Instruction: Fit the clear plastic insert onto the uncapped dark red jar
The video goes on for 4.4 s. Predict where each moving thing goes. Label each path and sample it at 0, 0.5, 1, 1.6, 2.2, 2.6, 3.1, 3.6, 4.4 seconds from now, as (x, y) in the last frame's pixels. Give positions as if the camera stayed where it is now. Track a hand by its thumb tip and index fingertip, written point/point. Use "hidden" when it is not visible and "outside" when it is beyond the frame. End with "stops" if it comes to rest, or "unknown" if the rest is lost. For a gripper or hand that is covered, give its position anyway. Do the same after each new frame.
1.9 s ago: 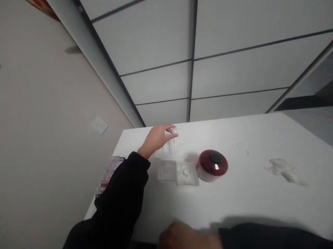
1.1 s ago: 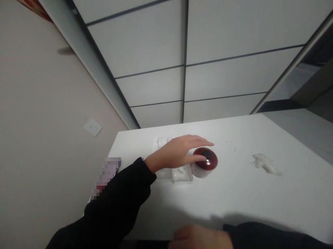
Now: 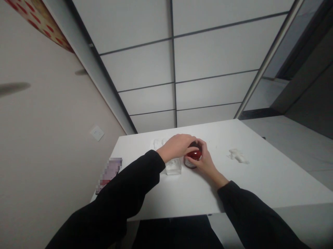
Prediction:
dark red round jar: (193, 155) (194, 153) (194, 151) (195, 151) (198, 173) (183, 186) (177, 184) stops
small black round cap: (194, 145) (194, 133) (183, 147) (185, 151) stops
clear square bottle: (159, 168) (159, 168) (159, 168) (158, 167) (157, 167) (160, 167) (151, 175) (153, 180) (154, 178)
left hand: (197, 148)/(196, 145) (200, 134)/(193, 135) (184, 149)/(187, 149) (172, 174)/(172, 157) (159, 178)/(149, 150) (159, 176)/(154, 158) (149, 185)/(145, 166) (149, 192)/(148, 165) (152, 189)/(153, 162)
right hand: (186, 156)/(194, 140) (187, 154)/(194, 141) (188, 152)/(195, 140) (188, 153)/(195, 140) (187, 175)/(194, 160) (172, 192)/(179, 173) (168, 195)/(178, 171) stops

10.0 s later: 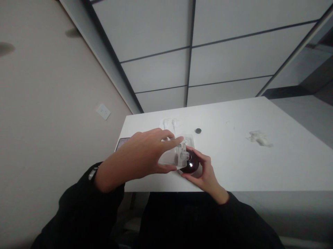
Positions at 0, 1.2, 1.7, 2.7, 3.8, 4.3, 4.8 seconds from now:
clear square bottle: (173, 154) (172, 154) (176, 154) (179, 154) (182, 153) (183, 153) (172, 154)
left hand: (172, 164)/(182, 140) (171, 164)/(180, 139) (174, 164)/(183, 139) (175, 166)/(185, 145) (183, 166)/(188, 151) (184, 167)/(190, 154) (174, 165)/(183, 148)

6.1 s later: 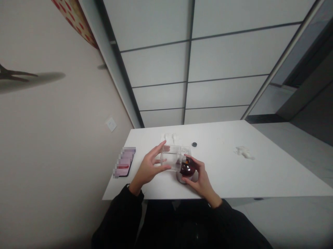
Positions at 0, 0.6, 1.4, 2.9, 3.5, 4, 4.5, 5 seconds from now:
clear square bottle: (171, 158) (178, 154) (182, 154) (184, 154) (186, 154) (187, 153) (189, 152) (190, 153)
left hand: (172, 167)/(166, 141) (178, 164)/(177, 135) (184, 158)/(185, 135) (188, 158)/(191, 136) (191, 159)/(194, 137) (193, 159)/(196, 137) (198, 160)/(199, 138) (199, 160)/(200, 139)

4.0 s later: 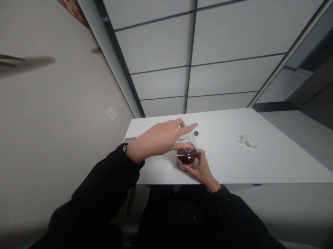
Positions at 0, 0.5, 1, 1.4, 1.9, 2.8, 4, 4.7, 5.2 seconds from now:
clear square bottle: (186, 141) (189, 140) (189, 141) (180, 142) (167, 143) (179, 141) (188, 141) (184, 140) (172, 143)
left hand: (192, 147)/(197, 125) (197, 148)/(199, 126) (198, 148)/(201, 127) (181, 146)/(181, 124) (156, 144)/(161, 132) (179, 150)/(178, 124) (196, 147)/(198, 127) (187, 144)/(188, 124) (171, 153)/(168, 129)

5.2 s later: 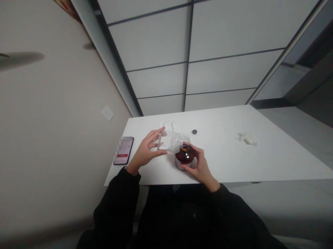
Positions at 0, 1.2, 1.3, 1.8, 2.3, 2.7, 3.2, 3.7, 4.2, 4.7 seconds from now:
clear square bottle: (170, 142) (180, 141) (182, 141) (185, 140) (188, 141) (188, 141) (182, 138) (165, 139) (171, 142) (178, 142)
left hand: (169, 153)/(165, 128) (178, 156)/(184, 125) (180, 154)/(188, 126) (189, 148)/(194, 124) (193, 150)/(199, 127) (193, 151)/(199, 128) (183, 147)/(188, 123) (152, 139)/(158, 128) (167, 153)/(165, 128) (176, 157)/(180, 125)

